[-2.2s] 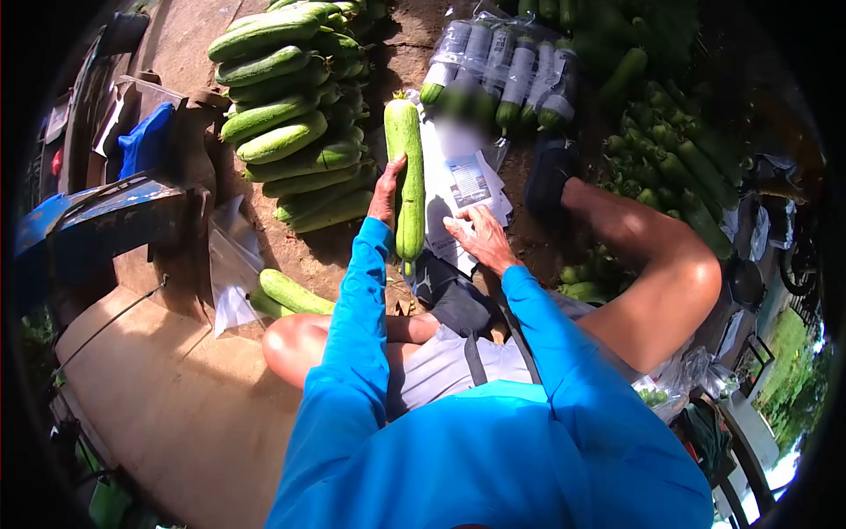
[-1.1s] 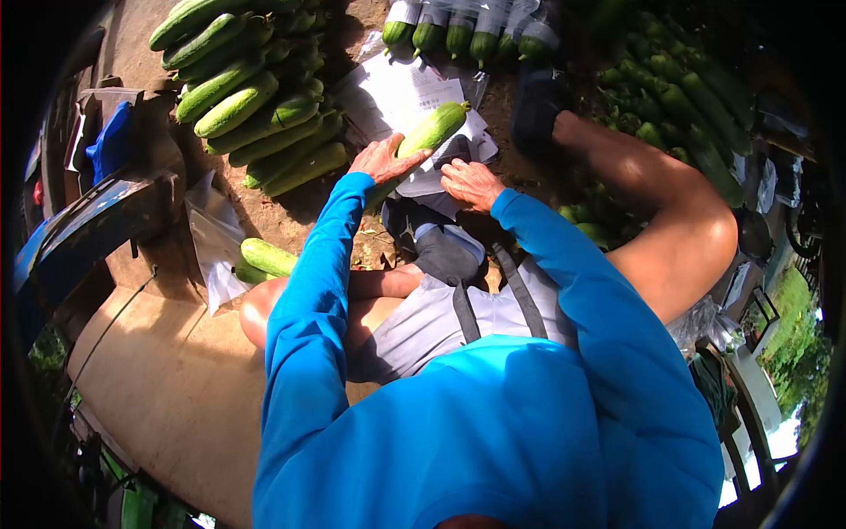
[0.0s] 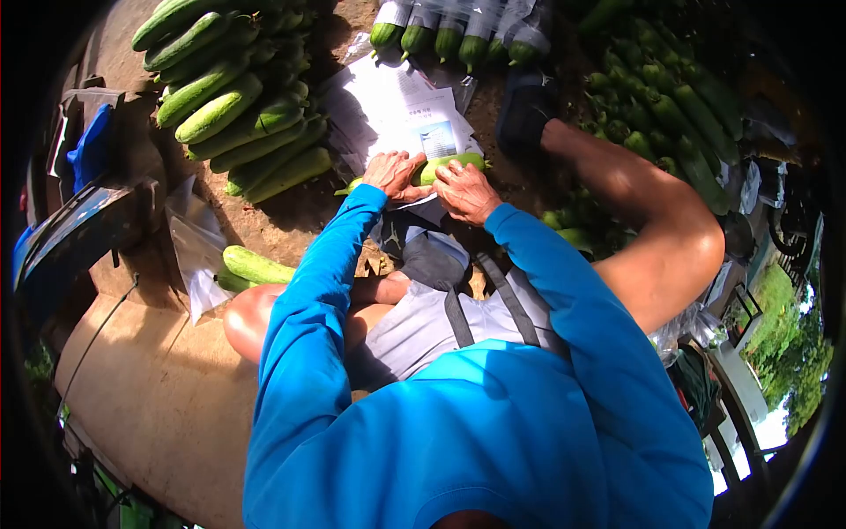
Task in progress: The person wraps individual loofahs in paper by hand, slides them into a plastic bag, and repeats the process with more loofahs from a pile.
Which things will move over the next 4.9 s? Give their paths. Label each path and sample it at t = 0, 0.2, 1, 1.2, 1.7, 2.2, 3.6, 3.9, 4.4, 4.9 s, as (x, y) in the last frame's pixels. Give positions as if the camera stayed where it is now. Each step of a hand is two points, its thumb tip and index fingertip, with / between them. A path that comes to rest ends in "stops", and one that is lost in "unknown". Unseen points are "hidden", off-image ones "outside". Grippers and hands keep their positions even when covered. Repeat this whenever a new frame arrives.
light green loofah: (420, 175) (422, 168) (410, 135) (405, 127) (437, 148) (460, 87) (504, 4) (503, 16) stops
white paper sheet with blue print: (434, 145) (431, 137) (419, 118) (411, 122) (446, 152) (460, 89) outside (505, 8) stops
clear plastic bag: (465, 19) (465, 19) (465, 19) (465, 19) (465, 19) (465, 19) outside outside (466, 2) (466, 2)
left hand: (430, 188)/(419, 158) (416, 167)/(407, 147) (419, 142)/(404, 111) (421, 154)/(417, 119) (431, 173)/(414, 116) (447, 136)/(429, 81) (495, 26)/(485, 17) (383, 107)/(378, 98) (385, 98)/(371, 88) (389, 101)/(375, 92)
right hand: (449, 205)/(439, 186) (436, 177)/(438, 167) (430, 150)/(420, 113) (420, 134)/(411, 91) (427, 142)/(427, 154) (482, 64)/(485, 90) (501, 15)/(505, 1) (496, 15)/(505, 3) outside outside

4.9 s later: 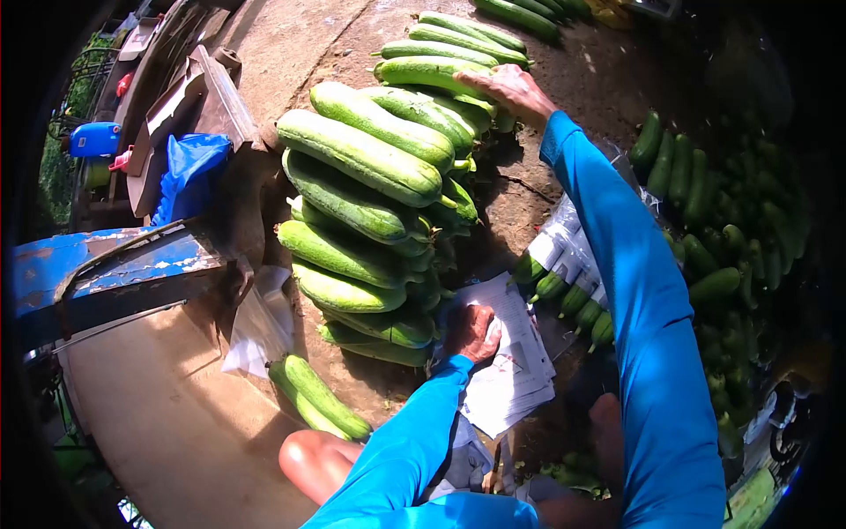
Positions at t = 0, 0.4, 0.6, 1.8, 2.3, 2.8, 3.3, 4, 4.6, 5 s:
green loofah: (435, 73) (557, 234) (538, 340) (468, 381) (470, 372) (473, 376) (487, 381) (490, 400) (511, 370) (518, 361)
paper sheet with dark printed back: (509, 370) (509, 370) (509, 370) (503, 366) (507, 365) (505, 363) (503, 375) (504, 364) (519, 348) (522, 346)
left hand: (498, 326)/(491, 312) (501, 327)/(490, 312) (501, 317)/(496, 306) (472, 379)/(470, 377) (477, 367)/(468, 365) (477, 371)/(471, 371) (501, 391)/(476, 374) (493, 392)/(492, 373) (499, 394)/(510, 359) (513, 386)/(528, 355)
right hand: (465, 90)/(462, 77) (580, 278)/(560, 285) (551, 376)/(532, 373) (511, 420)/(513, 395) (496, 419)/(508, 402) (511, 424)/(504, 410) (502, 427)/(506, 418) (506, 422)/(512, 416) (531, 384)/(537, 370) (521, 380)/(536, 353)

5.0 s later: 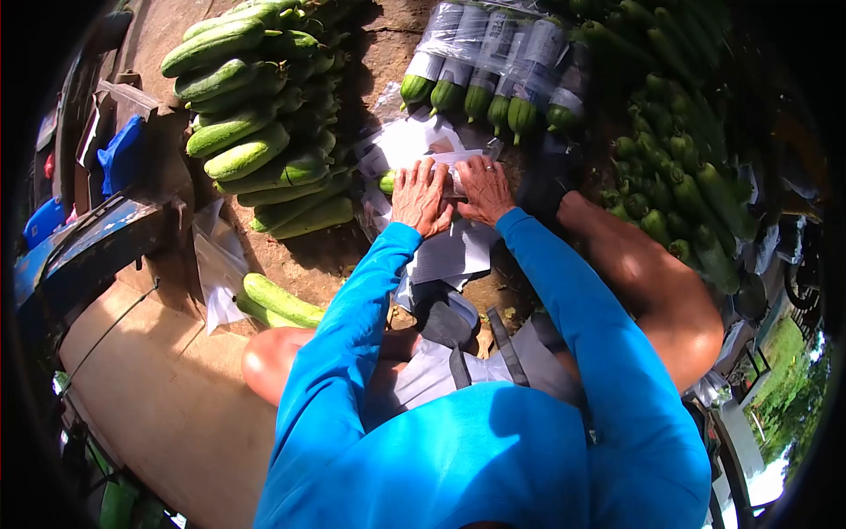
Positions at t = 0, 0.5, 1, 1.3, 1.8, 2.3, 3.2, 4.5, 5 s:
green loofah: (443, 179) (456, 179) (458, 127) (444, 142) (499, 66) (514, 63) (517, 58) (513, 51) (509, 62)
paper sheet with dark printed back: (451, 172) (462, 184) (459, 129) (445, 137) (505, 55) (519, 54) (522, 48) (515, 44) (511, 52)
clear plastic bag: (500, 56) (500, 56) (503, 46) (496, 53) (503, 48) (495, 56) (498, 53) (492, 44) (483, 35)
left hand: (446, 204)/(444, 162) (445, 215)/(439, 156) (467, 156)/(437, 124) (454, 156)/(421, 126) (518, 75)/(502, 59) (525, 62)/(510, 58) (538, 55)/(524, 50) (520, 54)/(514, 59) (410, 143)/(402, 133)
right hand: (459, 201)/(460, 165) (450, 158)/(442, 181) (505, 83)/(502, 111) (510, 84)/(515, 61) (525, 63)/(534, 59) (572, 102)/(568, 78) (575, 79)/(561, 68) (566, 82)/(570, 84) (538, 25)/(550, 11)

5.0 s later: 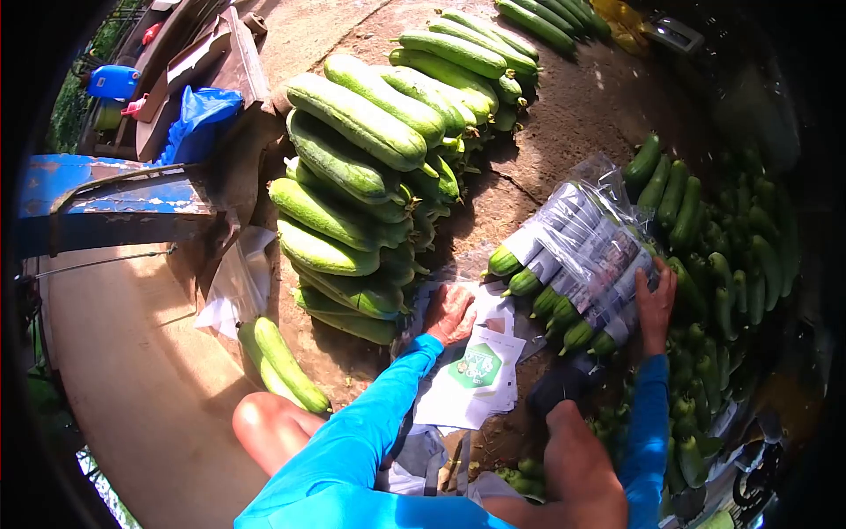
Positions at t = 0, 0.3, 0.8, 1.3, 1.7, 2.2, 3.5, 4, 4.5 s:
slightly curved green loofah: (451, 52) (451, 52) (467, 49) (572, 241) (503, 395) (417, 337) (447, 360) (456, 395) (455, 393)
left hand: (473, 308)/(471, 295) (477, 311)/(472, 294) (478, 306)/(472, 293) (482, 308)/(473, 291) (486, 346)/(492, 325) (403, 334)/(404, 329) (450, 366)/(434, 353) (467, 400)/(452, 385) (447, 378)/(456, 365)
right hand: (639, 268)/(655, 254) (524, 120)/(533, 95) (481, 74)/(508, 55) (604, 288)/(589, 281) (531, 429)/(525, 417) (444, 417)/(464, 389) (440, 426)/(445, 417) (440, 428)/(444, 422) (448, 407)/(456, 404)

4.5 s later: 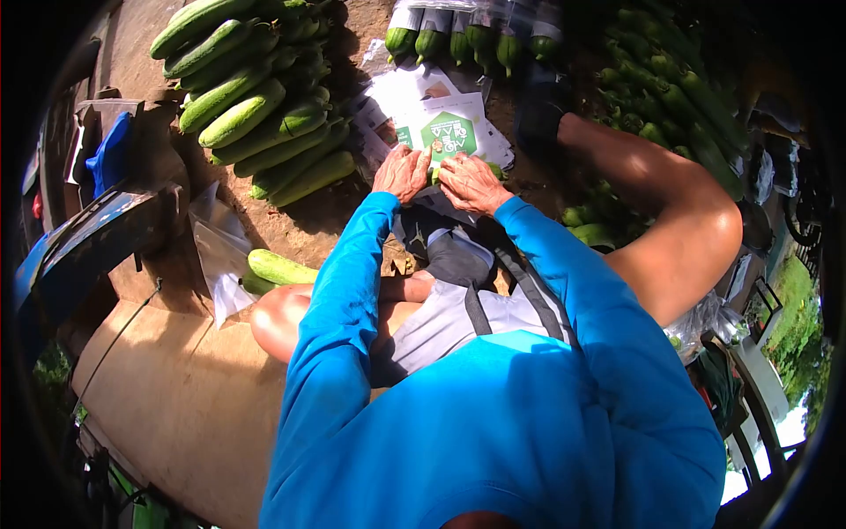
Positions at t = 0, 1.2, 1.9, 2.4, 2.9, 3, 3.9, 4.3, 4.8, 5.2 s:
slightly curved green loofah: (443, 172) (428, 119) (453, 70) (437, 49) (451, 2) stops
white paper sheet with green hexagon: (448, 143) (426, 118) (454, 78) (438, 48) outside outside outside stops
clear plastic bag: (476, 13) (476, 13) (476, 13) outside outside outside (471, 3) stops
left hand: (422, 157)/(423, 145) (434, 165)/(432, 125) (445, 119)/(416, 64) (442, 64)/(422, 36) (461, 14)/(453, 9) (453, 16)/(443, 14) (378, 60)/(372, 50) (378, 56)/(371, 51) (377, 55)/(371, 49) (390, 30)/(381, 23)
right hand: (442, 182)/(446, 173) (444, 132)/(436, 95) (466, 56)/(467, 79) outside outside outside outside outside outside outside

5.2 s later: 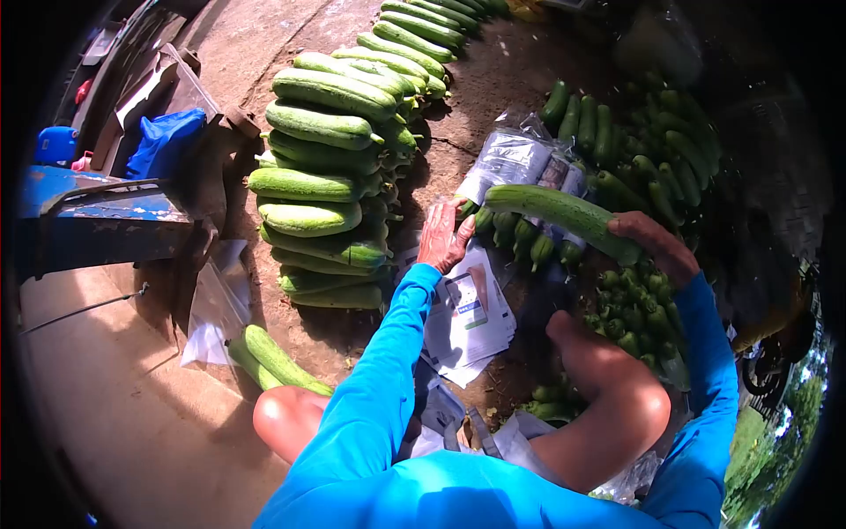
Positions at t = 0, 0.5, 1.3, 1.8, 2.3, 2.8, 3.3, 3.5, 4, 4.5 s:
long curved green loofah: (564, 213) (447, 295) (401, 291) (429, 304) (456, 329) (450, 332) stops
left hand: (472, 216)/(464, 198) (412, 293)/(416, 292) (376, 297)/(383, 286) (411, 299)/(408, 299) (456, 323)/(441, 317) (443, 319)/(430, 320) (453, 349)/(455, 335) (436, 320)/(433, 308) (418, 339)/(420, 314) (419, 344)/(418, 316)
right hand: (629, 225)/(607, 218) (518, 254)/(499, 259) (454, 353)/(464, 314) (467, 370)/(469, 351) (464, 371)/(459, 358) (463, 349)/(469, 344) (464, 324)/(468, 320) (461, 331)/(470, 326) (455, 354)/(462, 347) (456, 364)/(458, 353)

